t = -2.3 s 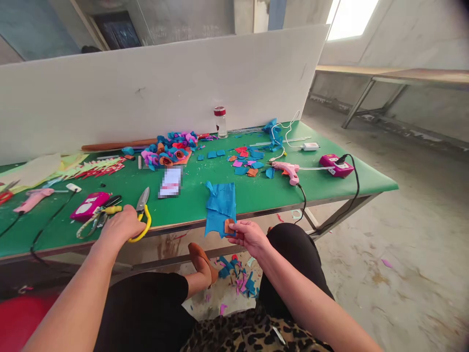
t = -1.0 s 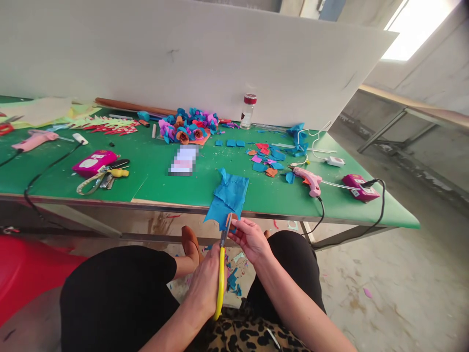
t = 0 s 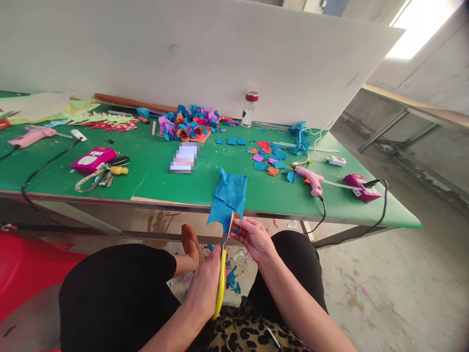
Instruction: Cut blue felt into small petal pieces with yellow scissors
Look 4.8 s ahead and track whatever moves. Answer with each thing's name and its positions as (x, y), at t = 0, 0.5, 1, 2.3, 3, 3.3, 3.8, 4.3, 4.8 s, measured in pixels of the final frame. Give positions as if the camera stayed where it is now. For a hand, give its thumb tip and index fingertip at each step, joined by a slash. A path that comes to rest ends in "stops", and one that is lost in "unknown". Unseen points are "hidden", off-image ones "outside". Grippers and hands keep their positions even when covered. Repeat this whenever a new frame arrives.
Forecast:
yellow and red handled scissors: (224, 256) (225, 255) (223, 256) (201, 248) (203, 242) (205, 210) (210, 216) (218, 267) (194, 278)
large blue felt sheet: (228, 198) (227, 199) (226, 200) (220, 208) (215, 212) (215, 191) (229, 172) stops
small orange square template: (235, 221) (235, 223) (234, 224) (237, 226) (239, 227) (239, 218) (245, 239) (240, 290) (228, 293)
small blue felt square: hidden hidden hidden hidden hidden (238, 215) (247, 236) (241, 279) (231, 287)
left hand: (223, 259)/(225, 261) (222, 263)/(226, 257) (227, 263)/(226, 255) (202, 250)/(207, 247) (201, 247)/(200, 251) (215, 211)/(204, 216) (233, 228)/(228, 218) (240, 289)/(231, 248) (222, 292)/(209, 249)
right hand: (233, 219)/(237, 222) (233, 221)/(237, 223) (234, 223)/(236, 224) (236, 226)/(237, 227) (236, 226)/(240, 229) (238, 214)/(240, 217) (246, 239)/(243, 238) (236, 300)/(236, 294) (258, 277)/(234, 280)

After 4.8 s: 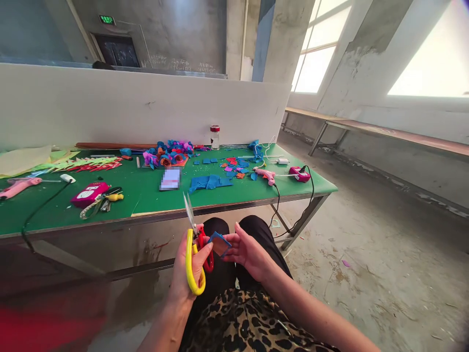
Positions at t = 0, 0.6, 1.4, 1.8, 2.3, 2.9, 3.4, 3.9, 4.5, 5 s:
yellow and red handled scissors: (195, 242) (189, 245) (181, 248) (198, 259) (213, 268) (216, 267) (216, 267) (212, 271) (209, 273) (209, 274)
small orange square template: (219, 245) (210, 234) (204, 248) (216, 237) (221, 234) (221, 236) (221, 236) (221, 238) hidden hidden
small blue felt square: (220, 242) (210, 229) (204, 244) (217, 231) (222, 229) (221, 232) (221, 231) (221, 234) (220, 239) (221, 240)
right hand: (233, 226)/(222, 240) (210, 231)/(213, 232) (204, 251)/(204, 247) (216, 238)/(219, 237) (223, 234)/(226, 234) (223, 236)/(225, 236) (222, 236)/(225, 236) (220, 238)/(226, 241) (218, 243)/(223, 246) (217, 245)/(223, 249)

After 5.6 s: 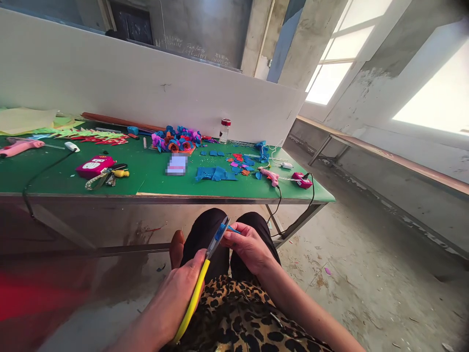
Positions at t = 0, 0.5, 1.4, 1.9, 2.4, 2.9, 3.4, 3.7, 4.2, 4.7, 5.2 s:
yellow and red handled scissors: (206, 265) (197, 215) (211, 165) (217, 174) (200, 163) (204, 164) (216, 184) stops
small orange square template: hidden hidden (223, 170) (224, 175) (216, 166) (220, 165) (242, 155) (237, 155) (237, 156) (233, 158) (232, 157)
small blue felt square: (229, 229) (224, 183) (223, 169) (224, 174) (216, 164) (220, 164) (242, 154) (236, 155) (236, 155) (230, 157) (229, 157)
left hand: (199, 280)/(208, 254) (204, 221)/(197, 233) (219, 169)/(219, 162) (220, 177)/(220, 168) (212, 165)/(204, 158) (216, 165)/(209, 159) (211, 186)/(216, 181) stops
right hand: (226, 234)/(229, 236) (221, 186)/(223, 191) (220, 174)/(216, 164) (222, 177)/(217, 167) (228, 155)/(221, 165) (220, 162)/(220, 168) (242, 153)/(241, 157) (237, 153)/(237, 159) (236, 154)/(236, 159) (230, 158)/(230, 161) (229, 157)/(230, 161)

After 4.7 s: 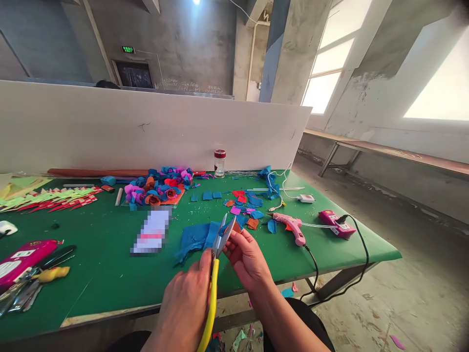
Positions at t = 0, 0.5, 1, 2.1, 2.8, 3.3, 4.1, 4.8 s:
yellow and red handled scissors: (215, 267) (216, 267) (217, 268) (216, 278) (217, 282) (217, 283) (198, 271) (207, 278)
small orange square template: (235, 229) (233, 229) (235, 229) (238, 234) (242, 234) (242, 237) (232, 245) (232, 241)
small blue felt square: (231, 228) (229, 229) (231, 228) (234, 231) (239, 232) (239, 233) (233, 240) (234, 237)
left hand: (202, 275)/(210, 254) (201, 280)/(210, 256) (204, 292)/(211, 256) (203, 295)/(212, 265) (203, 294)/(213, 269) (206, 303)/(215, 273) (210, 274)/(208, 259) (197, 291)/(207, 262)
right hand: (230, 231)/(231, 232) (229, 232)/(231, 234) (229, 233)/(230, 233) (233, 238)/(231, 237) (237, 242)/(235, 240) (237, 243)/(237, 243) (228, 251)/(232, 251) (227, 248)/(229, 246)

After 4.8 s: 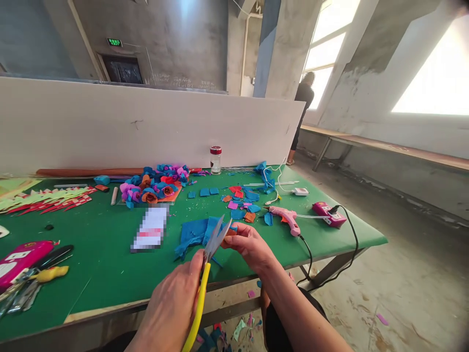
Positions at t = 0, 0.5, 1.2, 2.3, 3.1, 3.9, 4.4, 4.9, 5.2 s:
yellow and red handled scissors: (207, 269) (213, 274) (212, 273) (178, 251) (205, 274) (210, 272) (210, 273) (197, 268) (176, 251)
small orange square template: (230, 233) (234, 239) (232, 241) (203, 252) (231, 230) (230, 234) (229, 235) (229, 234) (214, 248)
small blue felt square: (232, 229) (232, 235) (230, 237) (202, 251) (234, 231) (229, 235) (229, 236) hidden hidden
left hand: (198, 281)/(206, 254) (200, 282)/(209, 260) (203, 280)/(211, 256) (201, 251)/(188, 234) (192, 294)/(202, 266) (195, 290)/(206, 261) (195, 289)/(209, 263) (209, 273)/(208, 259) (200, 250)/(191, 233)
right hand: (226, 239)/(227, 238) (229, 249)/(229, 245) (229, 249)/(230, 248) (202, 256)/(207, 257) (234, 225)/(239, 229) (229, 235)/(234, 237) (231, 235)/(236, 236) (231, 233)/(237, 235) (217, 248)/(220, 248)

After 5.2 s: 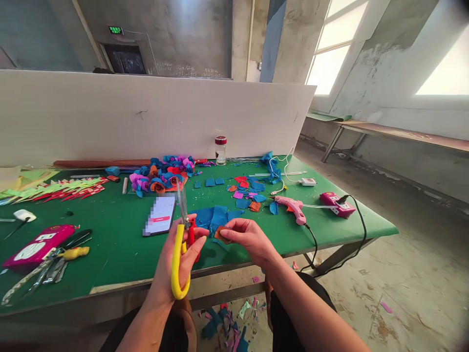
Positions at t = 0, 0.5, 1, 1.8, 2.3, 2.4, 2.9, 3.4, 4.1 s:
yellow and red handled scissors: (183, 235) (184, 241) (186, 240) (183, 239) (179, 239) (180, 239) (164, 243) (157, 242) (167, 242)
small orange square template: (219, 233) (207, 233) (213, 233) (216, 229) (227, 229) hidden hidden hidden hidden
small blue felt square: hidden hidden hidden (207, 231) (198, 229) (197, 229) (198, 192) (182, 195) (182, 195)
left hand: (206, 235)/(196, 219) (204, 233)/(188, 218) (206, 232)/(191, 218) (206, 233)/(190, 219) (200, 229)/(184, 216) (201, 228)/(186, 216) (179, 231)/(168, 221) (173, 232)/(163, 222) (180, 232)/(171, 221)
right hand: (222, 233)/(225, 233) (218, 227)/(214, 233) (216, 231)/(219, 236) (218, 228)/(218, 233) (221, 225)/(218, 218) (211, 228)/(210, 224) (202, 194)/(212, 191) (216, 187)/(218, 187) (218, 192)/(219, 198)

